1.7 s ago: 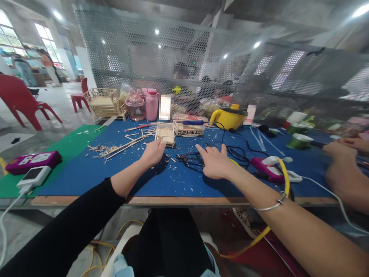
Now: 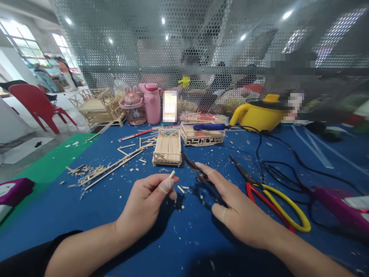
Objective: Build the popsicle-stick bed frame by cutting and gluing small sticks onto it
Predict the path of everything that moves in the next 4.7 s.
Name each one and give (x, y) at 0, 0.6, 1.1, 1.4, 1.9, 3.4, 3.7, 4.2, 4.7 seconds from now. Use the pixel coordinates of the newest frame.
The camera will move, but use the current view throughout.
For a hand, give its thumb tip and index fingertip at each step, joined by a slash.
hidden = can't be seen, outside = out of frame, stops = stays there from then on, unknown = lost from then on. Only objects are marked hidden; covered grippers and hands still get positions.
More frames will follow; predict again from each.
blue-handled cutting pliers: (204, 180) (208, 170) (204, 167) (194, 167) stops
short wooden stick: (181, 189) (181, 189) (181, 189) (181, 189) (181, 189) (179, 191) (186, 193) (189, 194) (189, 194)
short wooden stick: (172, 175) (160, 164) (169, 199) (166, 199) (166, 199) (167, 199) (168, 197) (172, 200) (172, 200)
left hand: (174, 176)/(178, 186) (160, 167)/(162, 176) (166, 203)/(167, 201) (164, 184)/(169, 181) (170, 178)/(170, 183) (166, 192)/(164, 193) (167, 193)/(165, 195) (171, 190)/(168, 193) (175, 188)/(172, 191)
right hand: (215, 202)/(196, 165) (222, 190)/(209, 161) (204, 178)/(214, 161) (198, 178)/(197, 173) (188, 180)/(187, 184) (181, 194)/(184, 193) (191, 193)/(194, 198) (195, 194)/(197, 199) (196, 194)/(197, 198)

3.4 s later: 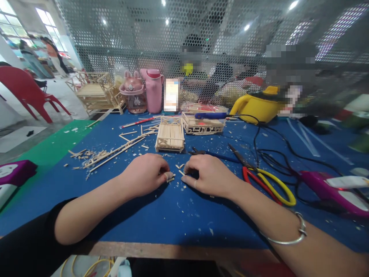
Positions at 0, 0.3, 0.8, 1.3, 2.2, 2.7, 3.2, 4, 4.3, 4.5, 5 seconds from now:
short wooden stick: (182, 173) (188, 175) (191, 176) (191, 176) (191, 182) stops
short wooden stick: (171, 180) (172, 179) (175, 181) (175, 181) (178, 180) (181, 166) (166, 156) hidden hidden hidden hidden
left hand: (170, 173)/(167, 175) (171, 174)/(169, 177) (175, 172)/(172, 176) (178, 170)/(175, 174) (175, 180)/(174, 184) (178, 169)/(181, 171) (166, 156)/(167, 158) (168, 150)/(165, 160) (167, 150)/(164, 160) (168, 150)/(164, 160) (169, 152)/(167, 161)
right hand: (184, 176)/(186, 175) (193, 175)/(196, 180) (197, 176)/(199, 180) (198, 176)/(199, 180) (188, 173)/(198, 178) (188, 172)/(190, 176) (177, 180)/(185, 181) (186, 170)/(189, 175) (187, 163)/(198, 172) (185, 168)/(190, 170) (189, 167)/(189, 171)

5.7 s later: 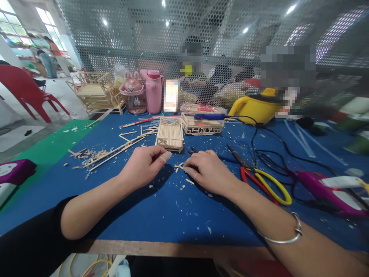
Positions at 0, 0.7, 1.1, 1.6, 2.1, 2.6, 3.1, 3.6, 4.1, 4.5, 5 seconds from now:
red and yellow scissors: (256, 175) (256, 175) (256, 175) (248, 171) (248, 172) (258, 183) (213, 185) (214, 185) (214, 182) (214, 185) (215, 186)
short wooden stick: hidden hidden hidden hidden (189, 155) (182, 149) (192, 154) (197, 160) hidden hidden hidden
left hand: (170, 154)/(168, 162) (165, 149)/(167, 145) (184, 142)/(184, 144) (184, 167)/(187, 167) (189, 154)/(192, 156) (189, 147)/(188, 150) (197, 153)/(193, 159) (202, 158)/(199, 168) (199, 161)/(196, 170) (195, 167)/(198, 173) (190, 170)/(198, 174)
right hand: (186, 167)/(185, 170) (187, 168)/(187, 171) (204, 158)/(200, 156) (246, 181)/(245, 179) (258, 181)/(253, 170) (245, 189)/(241, 173) (210, 205)/(195, 160) (201, 196)/(203, 163) (213, 186)/(208, 173) (213, 189)/(206, 174) (214, 192)/(206, 178)

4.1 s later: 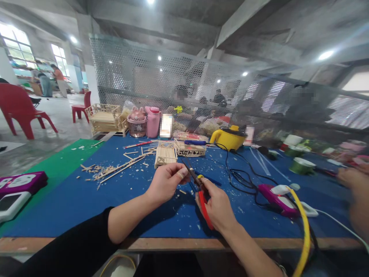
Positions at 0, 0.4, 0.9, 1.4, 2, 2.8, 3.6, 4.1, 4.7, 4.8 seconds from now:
red and yellow scissors: (201, 191) (201, 193) (201, 195) (201, 193) (203, 186) (208, 194) (225, 179) stops
left hand: (190, 169)/(188, 176) (187, 174)/(189, 179) (184, 176)/(189, 180) (188, 177)/(192, 181) (189, 171)/(190, 179) (189, 175)/(186, 187) (178, 183)/(173, 187) (153, 146)/(154, 144) (162, 167)/(164, 152) (161, 168)/(163, 152)
right hand: (199, 191)/(196, 183) (200, 194)/(194, 183) (200, 197)/(195, 187) (202, 196)/(197, 184) (201, 188)/(198, 180) (208, 197)/(207, 200) (215, 173)/(217, 171) (188, 182)/(188, 182) (183, 173)/(184, 177) (183, 175)/(184, 178)

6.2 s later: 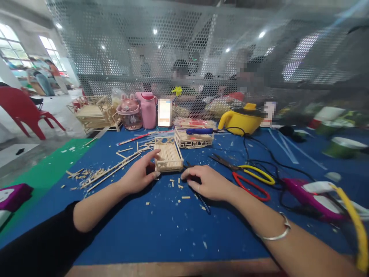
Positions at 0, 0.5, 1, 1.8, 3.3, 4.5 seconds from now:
tiny wooden stick piece: (179, 181) (179, 181) hidden hidden (181, 169) (184, 165)
left hand: (158, 173)/(161, 151) (141, 164)/(146, 157) (148, 182)/(150, 181) (151, 146)/(157, 144) (182, 170)/(182, 179) (174, 173)/(188, 145)
right hand: (189, 182)/(181, 182) (188, 182)/(182, 181) (186, 179)/(196, 187) (192, 190)/(190, 189) (180, 173)/(178, 171) (188, 167)/(189, 166)

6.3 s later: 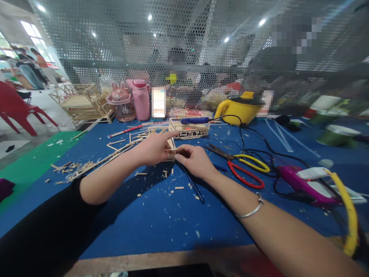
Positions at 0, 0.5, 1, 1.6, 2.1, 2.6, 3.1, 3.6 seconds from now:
blue glue gun: (195, 120) (195, 120) (192, 121) (210, 112) (200, 165) (199, 165) (207, 165) (210, 165)
right hand: (176, 156)/(173, 155) (177, 157)/(172, 155) (194, 126)/(192, 120) (210, 124)/(208, 124) (202, 174)/(195, 157) (201, 173)/(194, 157) (207, 173)/(201, 158) (210, 173)/(205, 158)

